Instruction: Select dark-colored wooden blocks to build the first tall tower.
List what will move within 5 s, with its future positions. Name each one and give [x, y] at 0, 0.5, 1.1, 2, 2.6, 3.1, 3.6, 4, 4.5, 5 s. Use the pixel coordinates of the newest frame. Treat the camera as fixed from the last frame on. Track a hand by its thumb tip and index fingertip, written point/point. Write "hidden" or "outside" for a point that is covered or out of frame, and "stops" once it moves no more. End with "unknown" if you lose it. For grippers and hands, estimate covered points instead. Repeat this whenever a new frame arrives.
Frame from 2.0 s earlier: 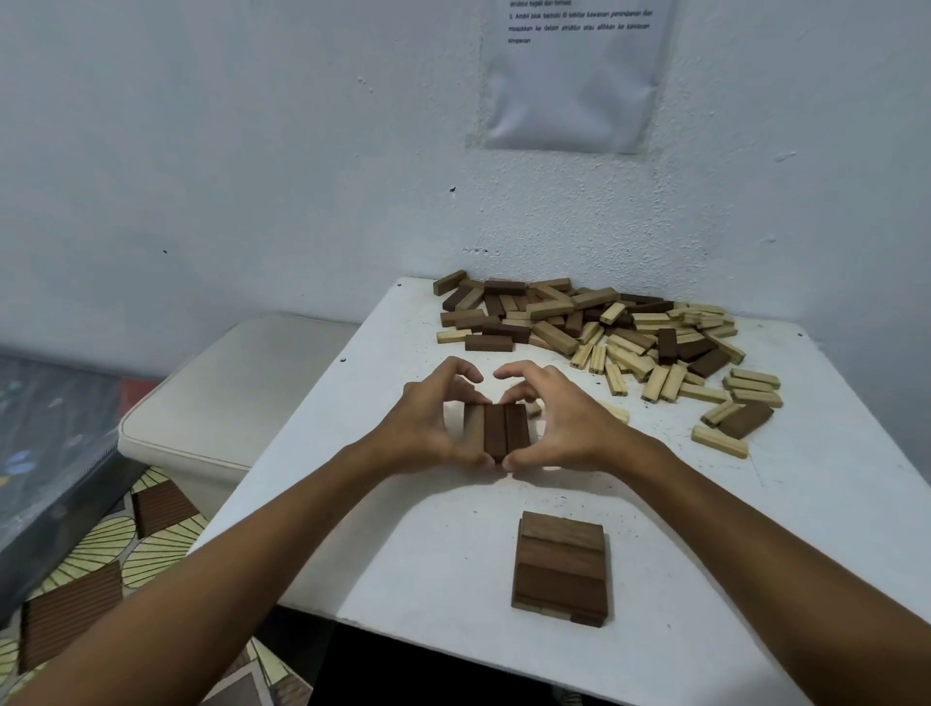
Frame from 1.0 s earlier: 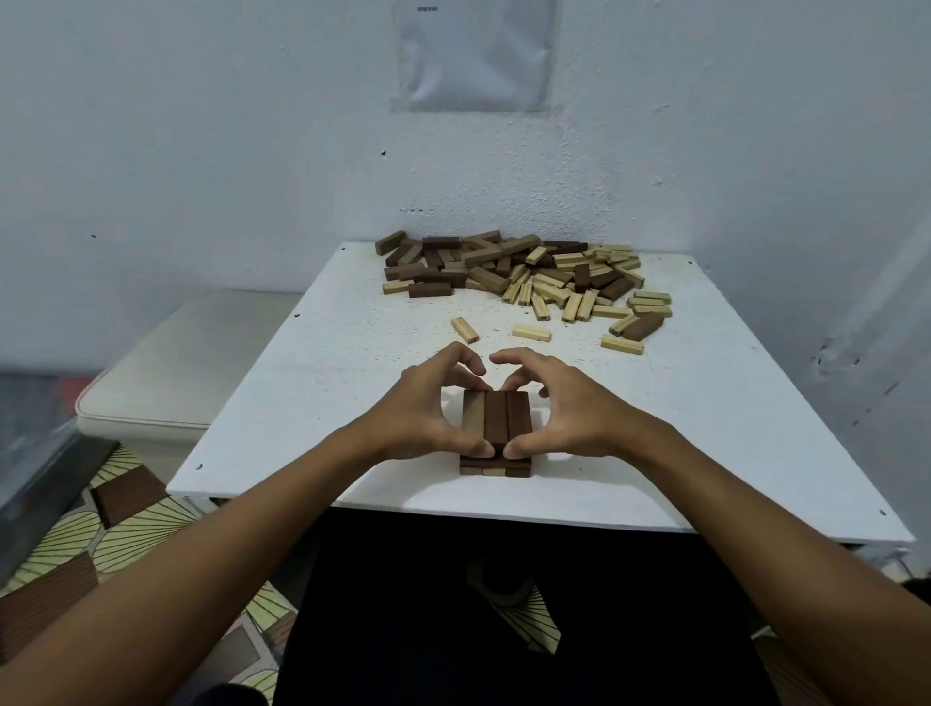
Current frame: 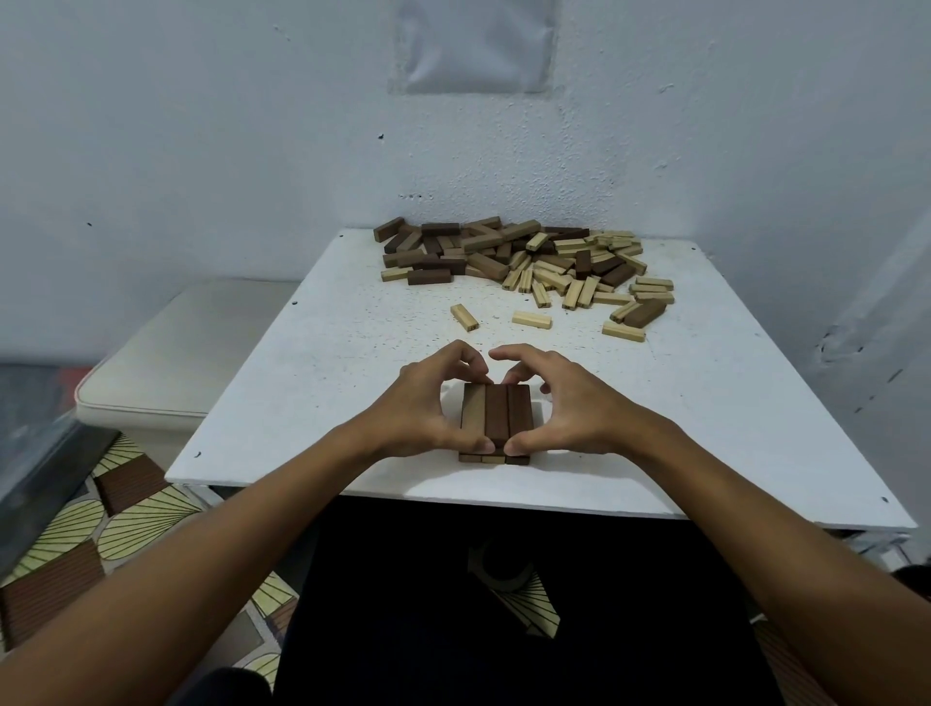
row of three brown wooden blocks: [496, 412] [496, 411] [496, 412] [488, 439] stops
dark reddish-brown wooden block: [583, 262] [583, 262] [583, 262] [583, 262] [577, 270] [571, 271] [559, 278] [550, 284] [545, 291] [501, 346]
brown wooden block: [618, 275] [618, 275] [618, 275] [618, 275] [618, 275] [619, 273] [618, 274] [618, 273] [621, 269] [540, 339]
medium-brown wooden block: [643, 313] [643, 313] [643, 313] [646, 310] [648, 308] hidden hidden hidden hidden [559, 333]
left hand: [498, 442]/[485, 376] [496, 444]/[484, 378] [497, 444]/[491, 374] [562, 282]/[562, 270] [584, 278]/[591, 262] [579, 283]/[578, 261] [569, 287]/[564, 275] [559, 293]/[556, 279] [557, 302]/[552, 283] [513, 363]/[513, 336]
right hand: [500, 442]/[489, 349] [499, 442]/[486, 350] [497, 440]/[487, 348] [607, 299]/[608, 267] [629, 322]/[638, 296] [608, 274]/[606, 258] [612, 279]/[613, 260] [591, 277]/[608, 274] [609, 287]/[602, 263] [538, 355]/[520, 319]

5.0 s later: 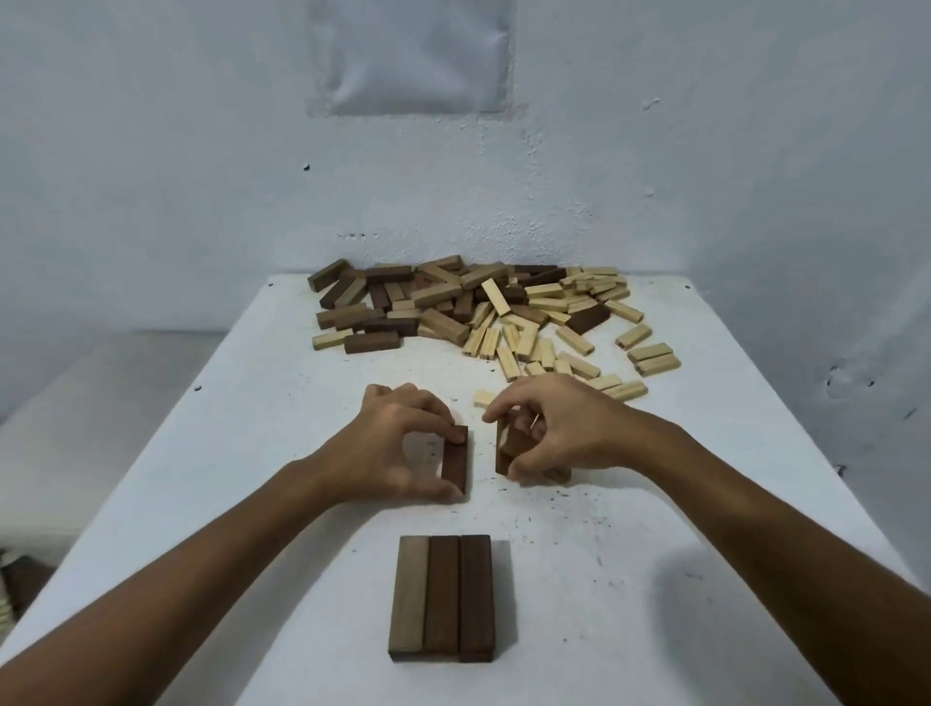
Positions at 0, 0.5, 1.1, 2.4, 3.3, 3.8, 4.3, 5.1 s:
dark reddish-brown wooden block: [454, 461] [455, 462] [465, 458] [469, 425] [468, 423] [468, 420] [470, 422] [447, 435]
brown wooden block: [506, 445] [487, 460] [489, 459] [470, 443] [469, 444] [470, 442] [471, 442] [448, 458]
medium-brown wooden block: [528, 448] [528, 456] [513, 458] [472, 466] [468, 467] [471, 463] [472, 462] [449, 485]
left hand: [468, 492]/[472, 435] [474, 493]/[472, 436] [490, 485]/[492, 431] [439, 406]/[451, 364] [439, 382]/[456, 345] [458, 480]/[454, 375] [456, 475]/[456, 379] [428, 514]/[417, 400]
right hand: [503, 471]/[479, 415] [484, 441]/[503, 410] [509, 482]/[497, 426] [521, 388]/[495, 363] [497, 377]/[500, 337] [484, 483]/[485, 356] [481, 476]/[485, 352] [466, 514]/[469, 379]

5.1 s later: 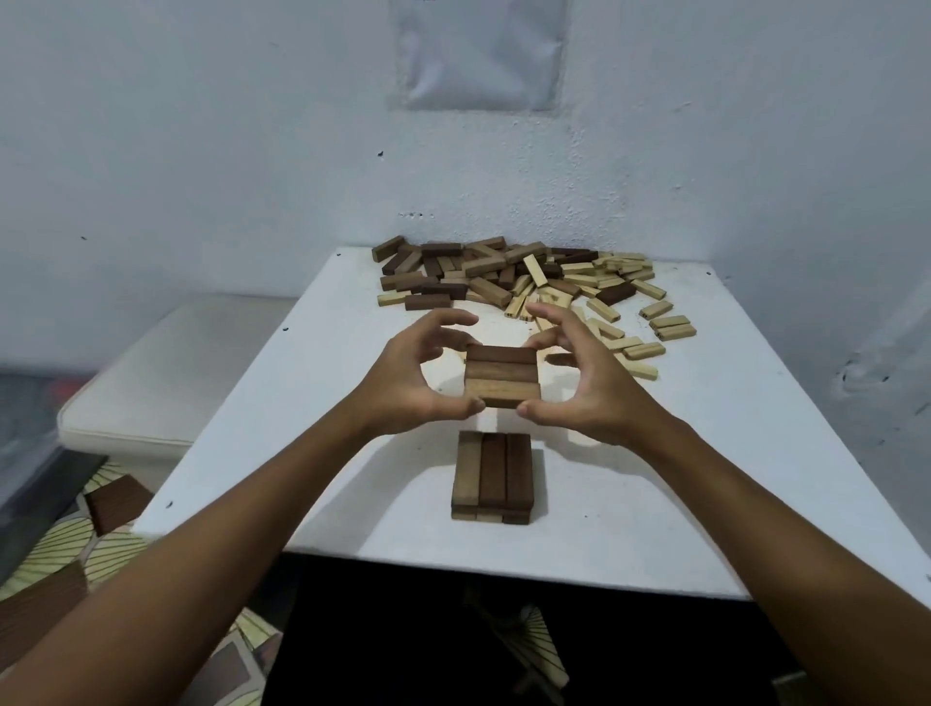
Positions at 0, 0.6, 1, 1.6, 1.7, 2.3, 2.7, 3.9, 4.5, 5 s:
dark reddish-brown wooden block: [502, 354] [496, 430] stops
brown wooden block: [502, 371] [497, 448] [493, 455] [494, 453] [494, 453] [495, 458] stops
medium-brown wooden block: [502, 392] [497, 470] [495, 476] [495, 476] [495, 476] [495, 481] stops
medium-brown wooden block: [490, 291] [490, 291] [490, 291] [490, 291] [490, 291] [490, 291] [490, 291] [490, 291] [483, 292] [482, 310]
left hand: [487, 407]/[480, 325] [479, 494]/[472, 400] [476, 502]/[471, 407] [442, 398]/[456, 386] [426, 400]/[452, 389] [440, 411]/[489, 410] [445, 412]/[493, 433] [447, 351]/[443, 337] [439, 306]/[442, 282] [429, 317]/[430, 303]
right hand: [515, 411]/[522, 312] [515, 493]/[521, 379] [509, 497]/[515, 387] [572, 406]/[540, 393] [568, 409]/[534, 398] [548, 415]/[488, 430] [543, 418]/[489, 440] [532, 341]/[536, 332] [476, 290]/[478, 274] [483, 309]/[473, 291]

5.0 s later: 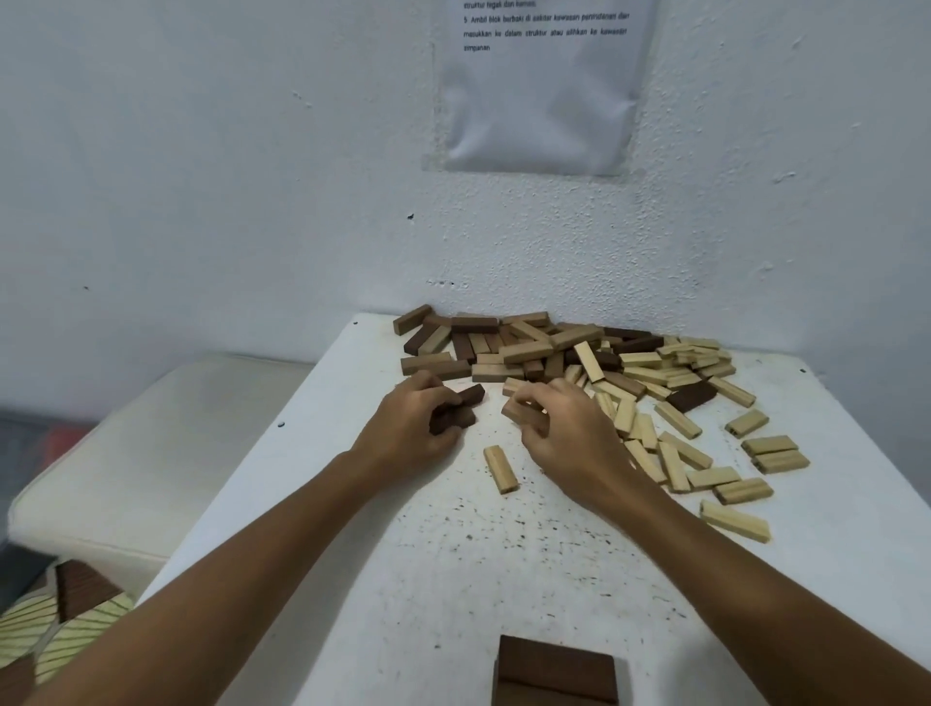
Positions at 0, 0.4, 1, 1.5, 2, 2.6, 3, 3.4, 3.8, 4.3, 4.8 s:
very dark brown wooden block: [463, 397] [419, 453] [399, 467] [413, 503] [422, 499] [418, 498] [423, 494] [461, 511] [509, 659] [521, 701] [520, 700]
dark reddish-brown wooden block: [454, 419] [433, 488] [425, 496] [444, 494] [447, 497] [443, 495] [449, 493] [494, 513] [550, 662] outside outside
medium-brown wooden block: [525, 415] [475, 509] [476, 496] [471, 497] [469, 493] [467, 492] [473, 489] [526, 513] [593, 666] outside outside
left hand: [458, 420]/[460, 401] [445, 499]/[428, 457] [411, 520]/[424, 451] [453, 545]/[444, 476] [432, 541]/[438, 435] [447, 539]/[429, 422] [451, 537]/[434, 425] [495, 585]/[478, 428] outside/[536, 550] outside/[549, 591] outside/[553, 599]
right hand: [527, 417]/[515, 391] [465, 504]/[454, 477] [464, 527]/[442, 454] [457, 529]/[443, 464] [461, 528]/[438, 437] [458, 536]/[438, 419] [458, 532]/[438, 426] [505, 560]/[486, 423] outside/[539, 538] outside/[551, 588] outside/[552, 591]

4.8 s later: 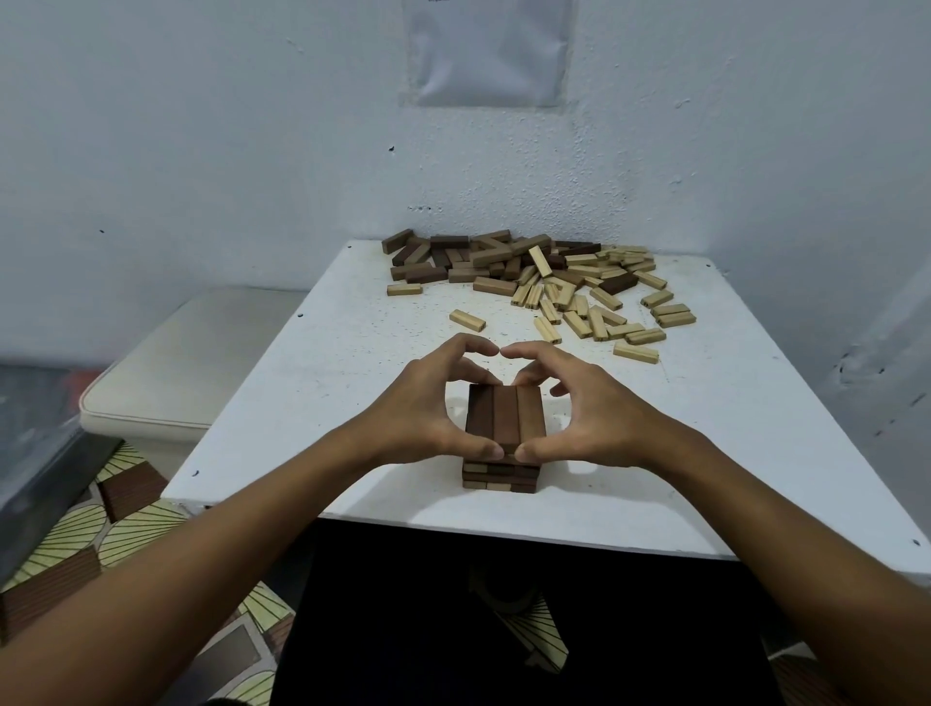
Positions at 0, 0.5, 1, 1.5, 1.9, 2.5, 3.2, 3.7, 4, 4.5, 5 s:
left hand: [503, 453]/[498, 355] [504, 455]/[490, 348] [501, 457]/[489, 353] [500, 460]/[493, 349] [485, 454]/[481, 343] [477, 445]/[478, 348] [477, 383]/[477, 343] [438, 296]/[434, 283] [427, 275]/[445, 265] [424, 283]/[424, 273] [434, 294]/[434, 266]
right hand: [512, 451]/[496, 349] [511, 453]/[497, 349] [512, 455]/[498, 348] [510, 450]/[496, 345] [529, 448]/[515, 342] [535, 444]/[525, 340] [533, 404]/[521, 332] [501, 296]/[498, 270] [488, 284]/[481, 270] [487, 289]/[479, 283] [477, 282]/[469, 264]

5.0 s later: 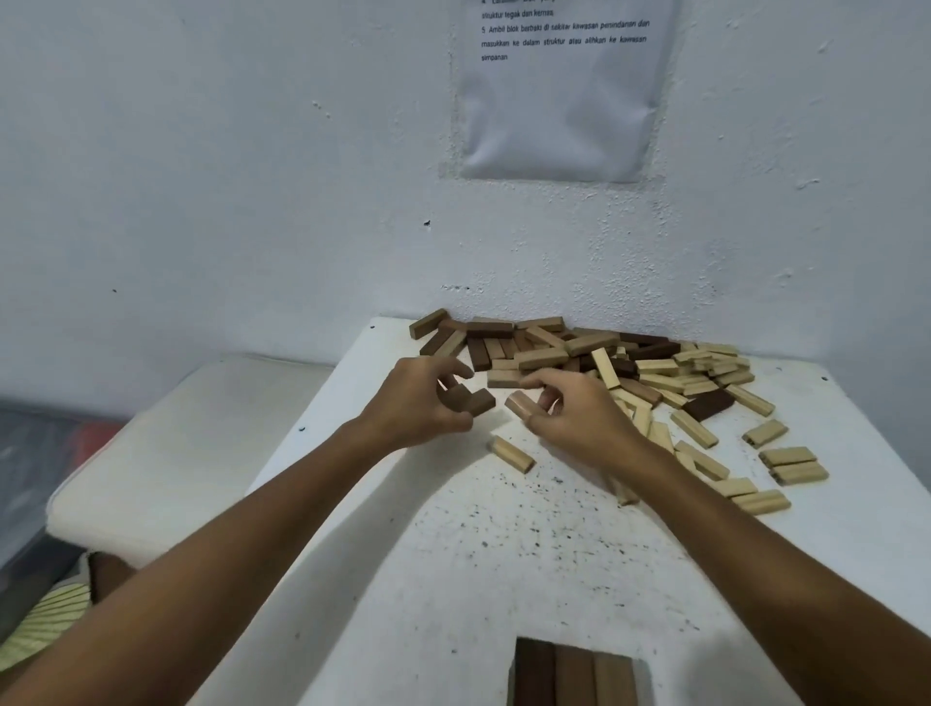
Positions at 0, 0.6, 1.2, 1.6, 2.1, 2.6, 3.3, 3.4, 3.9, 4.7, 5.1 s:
pair of brown wooden blocks: [467, 399] [463, 516] [471, 519] [474, 511] [480, 503] stops
reddish-tan wooden block: [525, 408] [524, 538] [509, 526] [500, 535] [485, 537] stops
left hand: [468, 420]/[470, 380] [476, 543]/[472, 465] [492, 559]/[485, 491] [512, 569]/[496, 480] [463, 475]/[467, 437] [424, 447]/[446, 417] [468, 557]/[458, 463] [469, 551]/[457, 461] [471, 501]/[452, 437] [425, 447]/[433, 415] [434, 455]/[457, 415]
right hand: [526, 410]/[515, 383] [505, 527]/[493, 472] [485, 541]/[483, 489] [504, 525]/[498, 497] [536, 451]/[507, 432] [520, 448]/[512, 407] [507, 550]/[499, 429] [508, 555]/[497, 431] [505, 513]/[507, 421] [531, 444]/[536, 402] [528, 454]/[535, 402]

